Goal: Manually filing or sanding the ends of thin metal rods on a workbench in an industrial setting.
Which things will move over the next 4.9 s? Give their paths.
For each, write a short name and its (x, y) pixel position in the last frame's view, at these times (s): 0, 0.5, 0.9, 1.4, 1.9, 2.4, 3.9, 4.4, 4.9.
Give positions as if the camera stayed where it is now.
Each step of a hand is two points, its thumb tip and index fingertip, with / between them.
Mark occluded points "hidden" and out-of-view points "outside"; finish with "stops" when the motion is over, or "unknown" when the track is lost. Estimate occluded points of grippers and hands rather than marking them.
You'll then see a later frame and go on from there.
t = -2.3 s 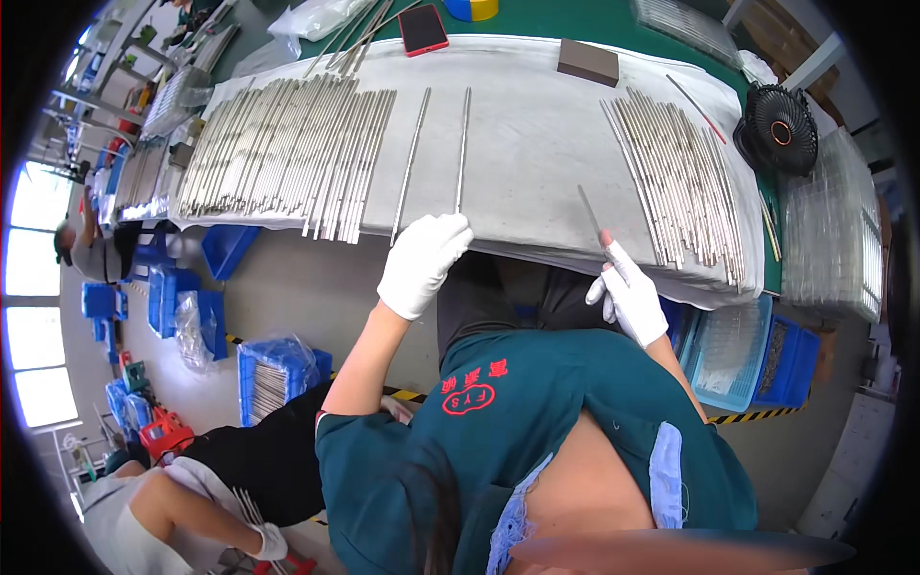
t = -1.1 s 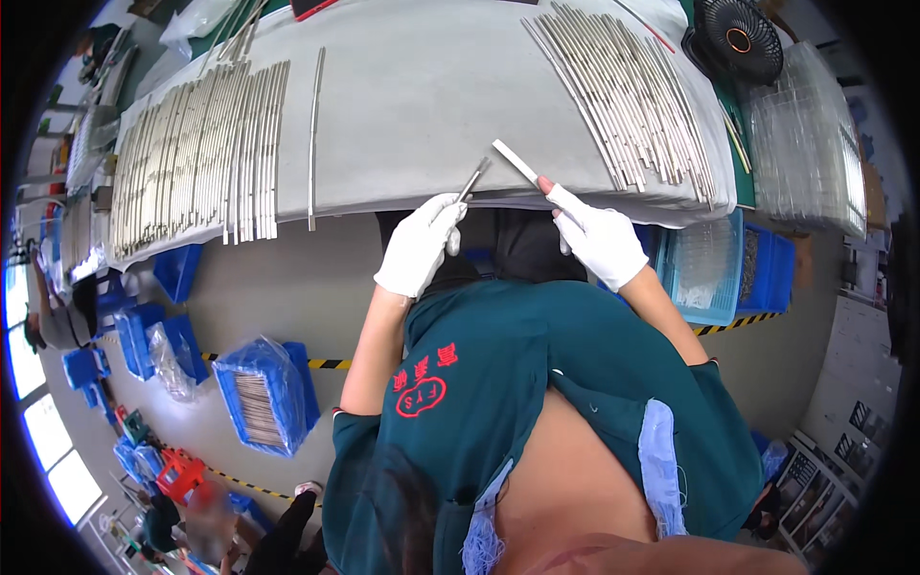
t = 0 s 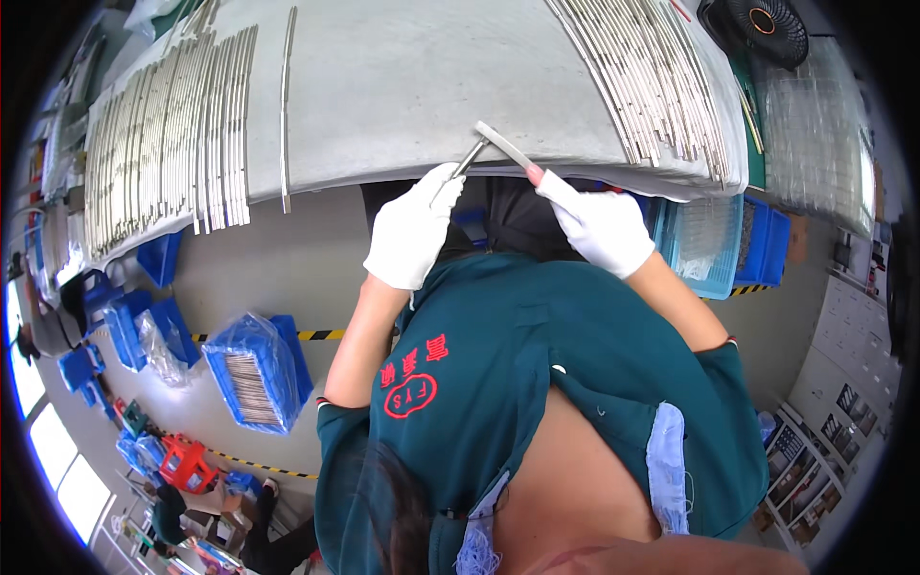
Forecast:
flat metal hand file: (517, 157) (512, 151) (496, 134) (527, 157) (513, 115) (519, 119) (519, 123) (530, 97) (524, 127)
thin metal rod: (440, 194) (446, 188) (455, 189) (455, 190) (461, 183) (479, 175) hidden (497, 169) (494, 171)
left hand: (454, 184)/(451, 169) (459, 183)/(457, 169) (467, 183)/(476, 173) (470, 180)/(474, 168) (474, 181)/(477, 166) (490, 172)/(498, 161) unknown
right hand: (552, 187)/(521, 152) (553, 192)/(523, 159) (554, 184)/(520, 149) (565, 195)/(534, 161) (558, 170)/(531, 131) (548, 189)/(531, 138) (548, 188)/(529, 135) (549, 176)/(537, 125) (554, 192)/(535, 137)

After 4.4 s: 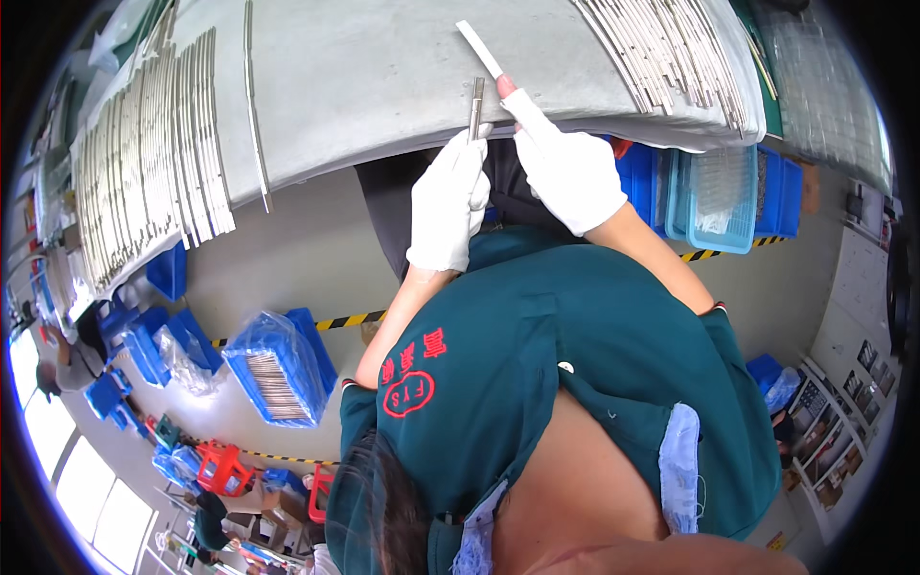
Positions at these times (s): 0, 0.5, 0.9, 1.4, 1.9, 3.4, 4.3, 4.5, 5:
flat metal hand file: (493, 68) (493, 99) (513, 122) (511, 114) (533, 125) (537, 66) (547, 95) (542, 115) (512, 80)
thin metal rod: (252, 105) (252, 105) (252, 105) (252, 105) (252, 105) (220, 38) (466, 161) (458, 165) (457, 160)
left hand: (476, 148)/(486, 137) (476, 147)/(486, 138) (471, 142)/(485, 135) (462, 144)/(472, 141) (463, 141)/(476, 137) (229, 5)/outside (479, 147)/(491, 139) (474, 146)/(485, 141) (476, 147)/(482, 138)
right hand: (529, 149)/(505, 96) (538, 166)/(506, 109) (560, 171)/(526, 121) (580, 162)/(535, 129) (595, 175)/(548, 133) (561, 122)/(545, 86) (587, 148)/(562, 105) (594, 159)/(560, 120) (576, 137)/(539, 103)

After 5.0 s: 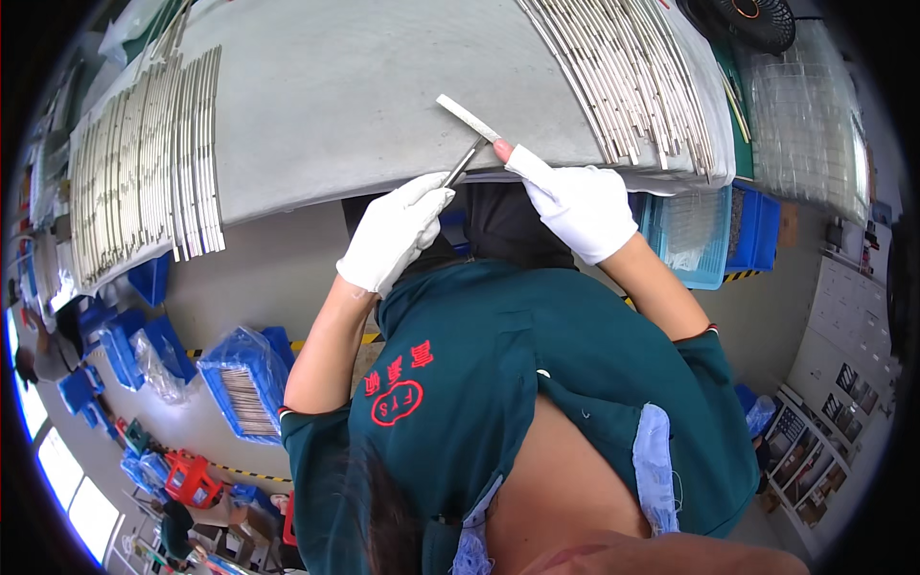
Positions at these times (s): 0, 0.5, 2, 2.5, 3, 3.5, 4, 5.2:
flat metal hand file: (484, 131) (511, 169) (514, 131) (480, 131) (488, 131) (483, 125) (485, 129) (531, 117)
thin metal rod: (428, 204) (430, 204) (447, 198) (452, 197) (457, 192) (456, 192) (453, 194) hidden
left hand: (446, 194)/(453, 185) (445, 194)/(453, 187) (454, 194)/(463, 181) (456, 194)/(467, 181) (460, 192)/(471, 180) (461, 191)/(471, 179) (459, 190)/(468, 176) (272, 148)/(221, 156)
right hand: (540, 187)/(508, 155) (549, 201)/(519, 173) (540, 191)/(523, 143) (509, 206)/(495, 152) (510, 204)/(497, 156) (517, 199)/(497, 145) (512, 194)/(492, 145) (538, 176)/(540, 127)

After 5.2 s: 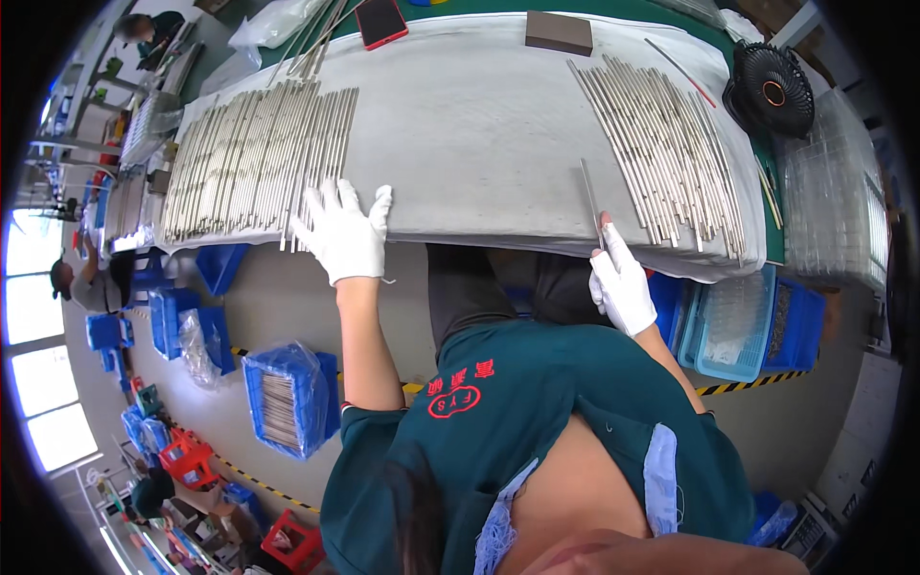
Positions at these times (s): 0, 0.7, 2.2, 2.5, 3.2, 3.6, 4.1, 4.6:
flat metal hand file: (594, 206) (580, 213) (570, 245) (568, 242) (572, 243) (575, 245) (560, 220) (561, 236)
thin metal rod: (344, 161) (412, 163) (489, 271) (491, 271) (493, 272) (498, 268) stops
left hand: (386, 189)/(340, 181) (427, 237)/(432, 224) (520, 255)/(517, 244) unknown
right hand: (594, 255)/(600, 216) (584, 258)/(586, 221) (601, 285)/(582, 252) (604, 282)/(581, 253) (600, 278)/(579, 247) (603, 282)/(586, 250) (596, 268)/(571, 234) (588, 275)/(569, 240)

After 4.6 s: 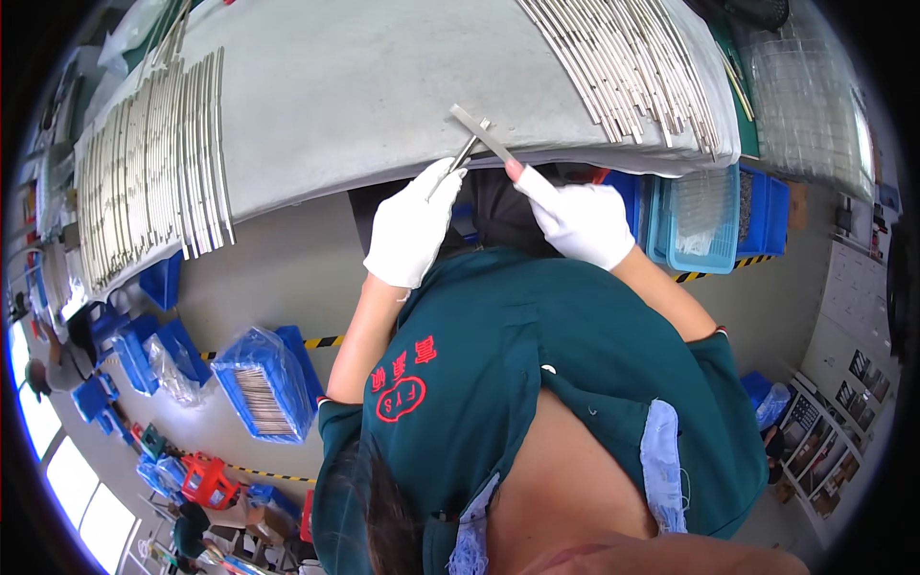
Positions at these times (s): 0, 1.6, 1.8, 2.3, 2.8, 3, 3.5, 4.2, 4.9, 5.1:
flat metal hand file: (497, 148) (486, 127) (506, 133) (491, 118) (491, 141) (502, 152) (624, 78) (523, 138) (556, 91) (532, 100)
thin metal rod: (431, 196) (459, 191) (460, 190) (462, 184) (437, 190) (434, 188) (465, 202) hidden hidden hidden
thin metal rod: hidden hidden hidden hidden hidden hidden hidden (212, 151) (290, 88) (296, 89)
left hand: (459, 185)/(454, 164) (475, 183)/(476, 167) (477, 181)/(482, 165) (474, 179)/(484, 165) (462, 181)/(466, 170) (459, 181)/(465, 171) (518, 200)/(532, 162) (483, 62)/(483, 18) (352, 190)/(346, 158) (354, 191)/(364, 163)
right hand: (539, 188)/(507, 152) (522, 189)/(501, 134) (531, 201)/(520, 143) (525, 187)/(506, 134) (544, 199)/(506, 153) (557, 204)/(514, 158) (610, 145)/(621, 97) (549, 183)/(535, 143) (582, 148)/(564, 113) (560, 153)/(544, 120)

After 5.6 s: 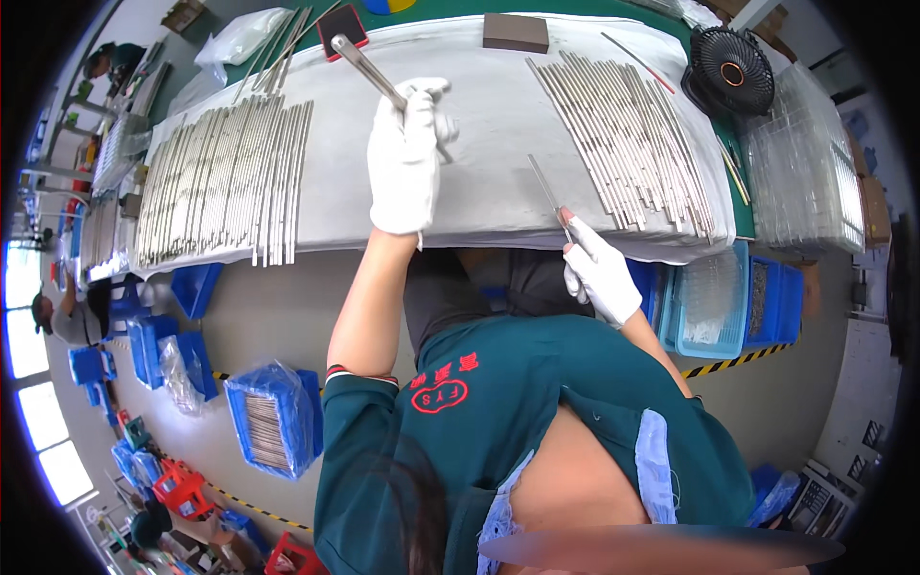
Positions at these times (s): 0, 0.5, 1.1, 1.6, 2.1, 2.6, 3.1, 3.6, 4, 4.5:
flat metal hand file: (552, 198) (555, 209) (532, 225) (529, 218) (540, 217) (530, 221) (540, 229) (545, 239) (541, 234) (533, 213)
thin metal rod: (408, 109) (480, 258) (461, 268) (464, 269) (466, 270) (468, 267) (470, 270) (476, 272) (482, 267) (482, 265)
left hand: (427, 91)/(439, 80) (484, 248)/(494, 256) (482, 259)/(482, 243) (484, 258)/(484, 241) (487, 260)/(487, 243) (485, 260)/(486, 241) (488, 262)/(490, 242) (493, 264)/(491, 246) (497, 263)/(497, 242) (498, 262)/(498, 243)
right hand: (567, 247)/(561, 214) (575, 259)/(566, 217) (568, 270)/(545, 235) (570, 265)/(546, 237) (576, 260)/(553, 231) (573, 266)/(543, 232) (579, 272)/(549, 238) (577, 279)/(555, 248) (573, 272)/(548, 239) (570, 265)/(545, 231)

